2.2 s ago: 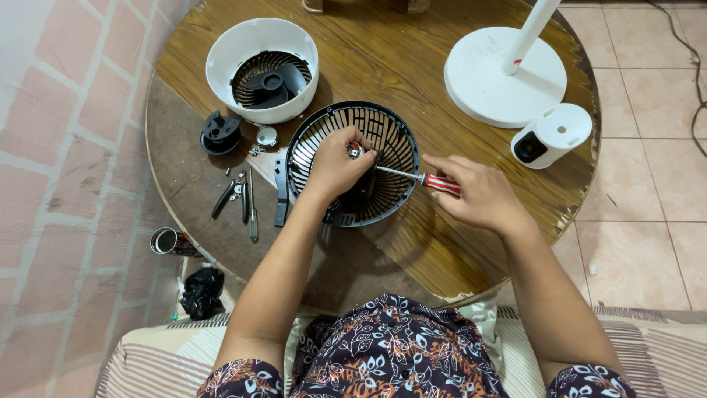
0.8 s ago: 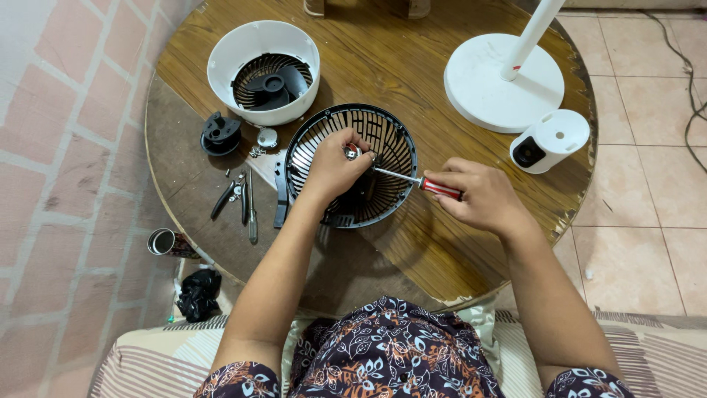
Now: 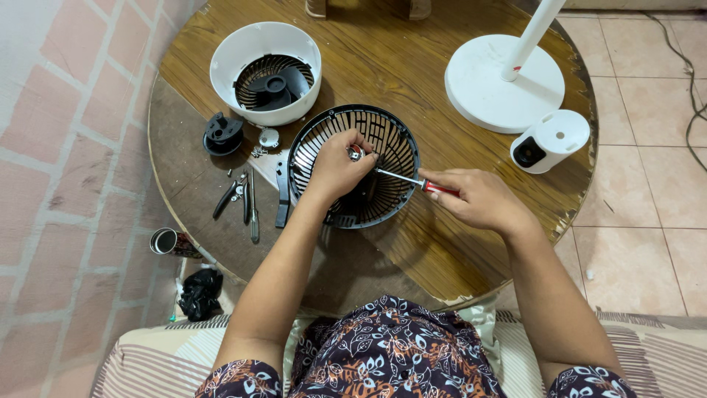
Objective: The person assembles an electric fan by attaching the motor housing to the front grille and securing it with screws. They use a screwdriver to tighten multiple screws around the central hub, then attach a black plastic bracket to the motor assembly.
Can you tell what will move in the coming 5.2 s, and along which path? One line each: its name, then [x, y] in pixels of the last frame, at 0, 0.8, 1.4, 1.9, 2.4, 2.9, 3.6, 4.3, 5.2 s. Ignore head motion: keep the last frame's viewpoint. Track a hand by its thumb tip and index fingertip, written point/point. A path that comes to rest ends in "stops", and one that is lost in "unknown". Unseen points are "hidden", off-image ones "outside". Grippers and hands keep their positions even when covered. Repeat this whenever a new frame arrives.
right hand: [435, 194]/[417, 173] [442, 189]/[437, 179] [438, 191]/[437, 180] [433, 192]/[435, 171] [432, 191]/[442, 179] [439, 194]/[440, 178] [438, 193]/[441, 176] [442, 190]/[441, 176] [452, 197]/[436, 177]

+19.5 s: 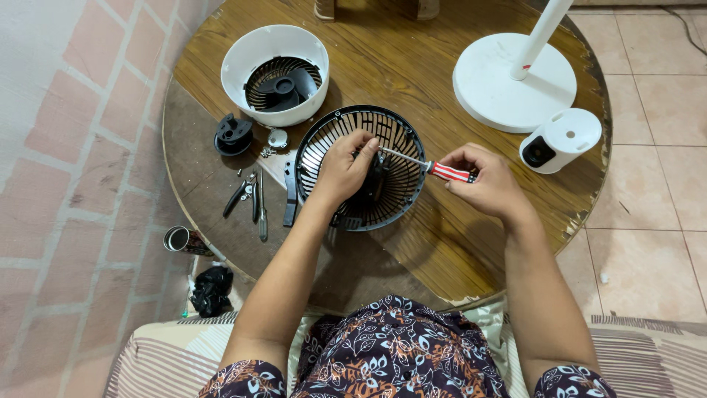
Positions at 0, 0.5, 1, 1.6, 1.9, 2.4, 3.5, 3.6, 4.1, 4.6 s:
red and white screwdriver: [429, 166] [431, 169] [475, 161] [473, 153] [479, 164] stops
black round fan grille with motor: [360, 168] [359, 169] [359, 167] [358, 169] [379, 169] [399, 164] [395, 155] stops
left hand: [376, 141]/[373, 142] [373, 141]/[372, 152] [371, 138]/[369, 146] [370, 137]/[369, 150] [392, 137]/[391, 151] [410, 128]/[404, 137] [236, 208]/[235, 205] [241, 208]/[240, 206] [241, 203]/[241, 199] [279, 195]/[270, 201]
right hand: [449, 183]/[444, 165] [452, 186]/[449, 169] [481, 178]/[485, 166] [473, 164]/[485, 151] [433, 174]/[445, 153] [409, 183]/[416, 149] [330, 187]/[329, 147] [331, 185]/[330, 145] [336, 183]/[334, 145] [351, 180]/[350, 152]

